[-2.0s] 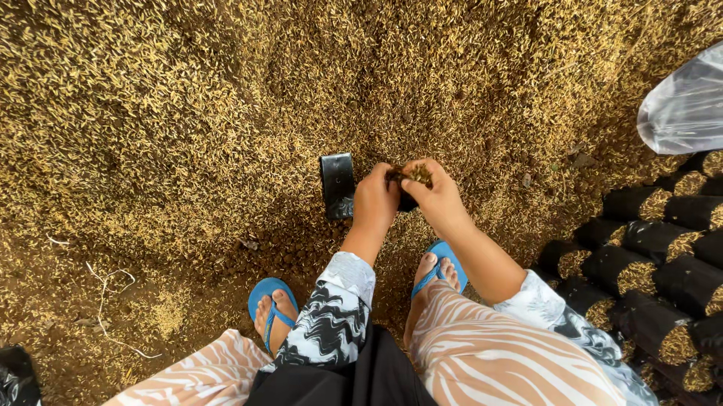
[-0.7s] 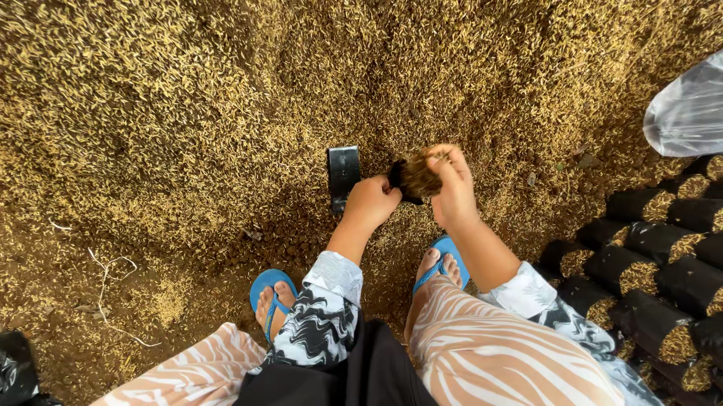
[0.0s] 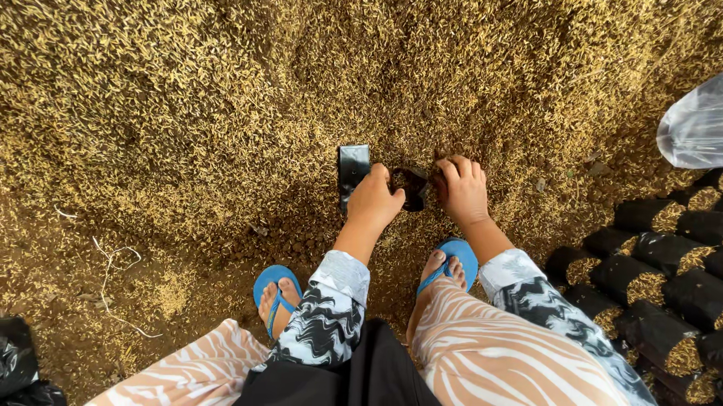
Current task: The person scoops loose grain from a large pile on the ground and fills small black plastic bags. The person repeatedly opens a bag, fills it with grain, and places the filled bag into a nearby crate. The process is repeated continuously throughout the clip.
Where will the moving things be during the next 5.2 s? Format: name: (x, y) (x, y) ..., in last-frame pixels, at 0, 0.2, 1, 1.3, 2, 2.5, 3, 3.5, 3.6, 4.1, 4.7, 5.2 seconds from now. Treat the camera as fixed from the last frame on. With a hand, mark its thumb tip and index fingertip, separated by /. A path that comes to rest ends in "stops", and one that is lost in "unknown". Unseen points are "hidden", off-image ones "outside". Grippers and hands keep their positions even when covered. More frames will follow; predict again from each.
small black plastic bag: (411, 189) (410, 189) (427, 177) (422, 183) (418, 177) (420, 179) (425, 174) (419, 172) (417, 169) (419, 177) (413, 181) (406, 177)
left hand: (400, 190)/(385, 181) (400, 190)/(387, 192) (412, 185)/(408, 184) (427, 204)/(424, 202) (407, 184)/(401, 181) (409, 181)/(399, 180) (410, 178)/(406, 166) (406, 187)/(404, 185) (405, 180)/(401, 177) (407, 173)/(397, 168) (407, 187)/(383, 175) (416, 193)/(386, 180)
right hand: (438, 178)/(440, 160) (454, 163)/(452, 159) (442, 211)/(422, 187) (436, 218)/(433, 208) (432, 206)/(417, 195) (441, 181)/(448, 172) (425, 203)/(421, 193) (413, 208)/(418, 192) (417, 195)/(414, 179) (428, 206)/(417, 187) (435, 189)/(437, 172) (444, 160)/(442, 158)

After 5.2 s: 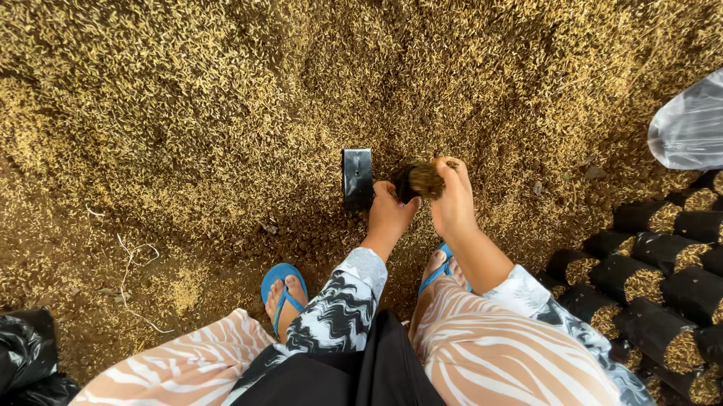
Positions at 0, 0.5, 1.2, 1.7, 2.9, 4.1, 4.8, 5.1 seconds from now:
small black plastic bag: (409, 184) (416, 183) (429, 185) (414, 189) (420, 176) (414, 190) (415, 184) (418, 185)
left hand: (419, 198)/(390, 187) (407, 198)/(394, 189) (424, 182)/(428, 167) (398, 178)/(393, 169) (414, 194)/(407, 201) (415, 203)/(399, 220) (412, 199)/(413, 215) (407, 202)/(406, 213)
right hand: (444, 166)/(442, 163) (428, 212)/(411, 188) (520, 116)/(518, 104) (483, 120)/(497, 98) (438, 210)/(417, 183) (454, 148)/(461, 135) (438, 209)/(421, 192) (433, 221)/(413, 195)

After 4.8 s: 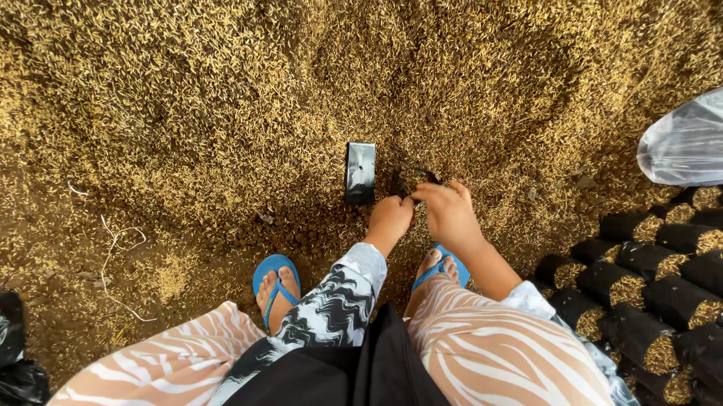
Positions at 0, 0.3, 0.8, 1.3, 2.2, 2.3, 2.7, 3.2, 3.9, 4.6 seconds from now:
left hand: (408, 198)/(408, 214) (404, 201)/(401, 212) (407, 185)/(387, 189) (403, 181)/(389, 188) (403, 183)/(386, 196) (405, 186)/(386, 198) (401, 190)/(389, 199) (397, 184)/(391, 192) (402, 180)/(393, 169) (405, 189)/(383, 182)
right hand: (435, 208)/(419, 191) (429, 220)/(410, 193) (432, 182)/(442, 173) (416, 171)/(425, 161) (427, 169)/(438, 146) (432, 166)/(438, 151) (446, 154)/(442, 151) (423, 201)/(414, 180) (430, 187)/(424, 172) (419, 188)/(439, 176)

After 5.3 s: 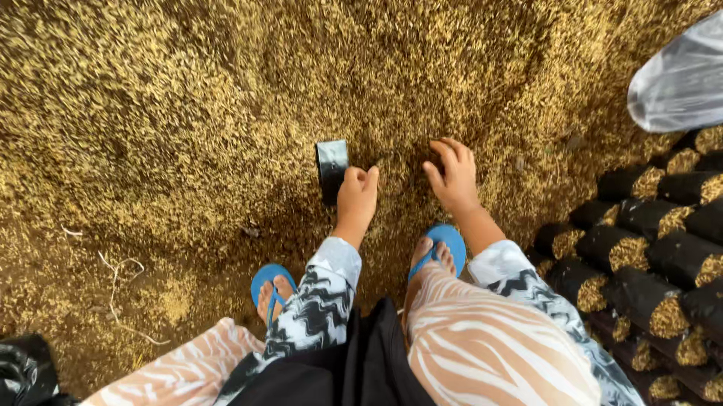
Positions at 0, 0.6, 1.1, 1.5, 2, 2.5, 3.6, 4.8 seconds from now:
left hand: (377, 171)/(366, 181) (384, 180)/(370, 188) (380, 177)/(375, 184) (379, 177)/(373, 181) (387, 167)/(383, 159) (395, 178)/(383, 161) (373, 169)/(365, 180) (382, 172)/(375, 159)
right hand: (424, 168)/(431, 148) (430, 146)/(421, 143) (406, 193)/(392, 169) (403, 214)/(385, 176) (399, 162)/(402, 154) (413, 172)/(419, 165) (432, 149)/(426, 146) (411, 167)/(408, 154)

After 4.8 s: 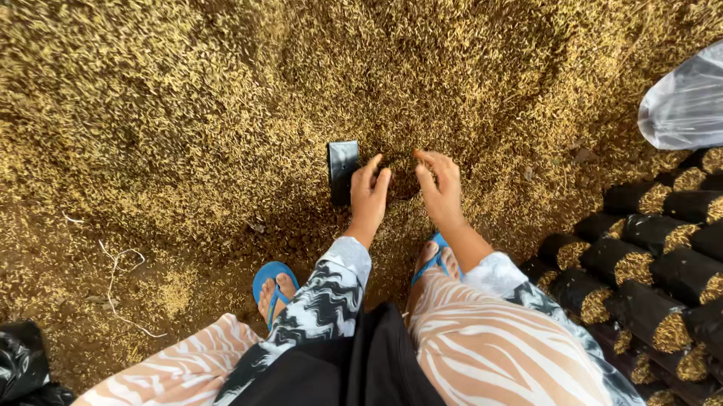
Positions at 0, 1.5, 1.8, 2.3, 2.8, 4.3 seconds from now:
small black plastic bag: (400, 176) (398, 180) (394, 175) (466, 189) (637, 394) hidden
left hand: (390, 175)/(384, 162) (391, 173)/(378, 187) (378, 165)/(377, 180) (452, 164)/(451, 153) (538, 204)/(543, 187) (404, 185)/(397, 175)
right hand: (420, 172)/(417, 158) (425, 197)/(410, 179) (392, 200)/(396, 147) (454, 216)/(481, 167) outside/(669, 382) (478, 177)/(484, 167)

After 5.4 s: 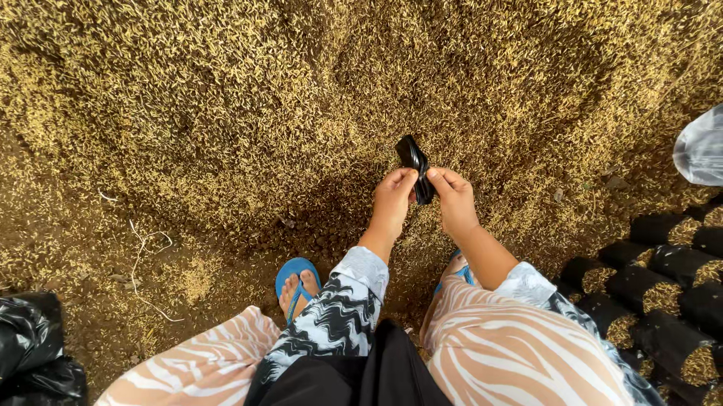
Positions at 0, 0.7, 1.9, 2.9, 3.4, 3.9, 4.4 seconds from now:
stack of flat black plastic bags: (415, 168) (424, 169) (373, 166) stops
small black plastic bag: hidden hidden (424, 170) (434, 184) (430, 181) (431, 170) (412, 156)
right hand: (432, 172)/(424, 173) (439, 171)/(437, 173) (434, 178)/(432, 177) (441, 179)/(445, 174) (445, 181)/(445, 176) (440, 183)/(451, 165) (437, 182)/(442, 167)

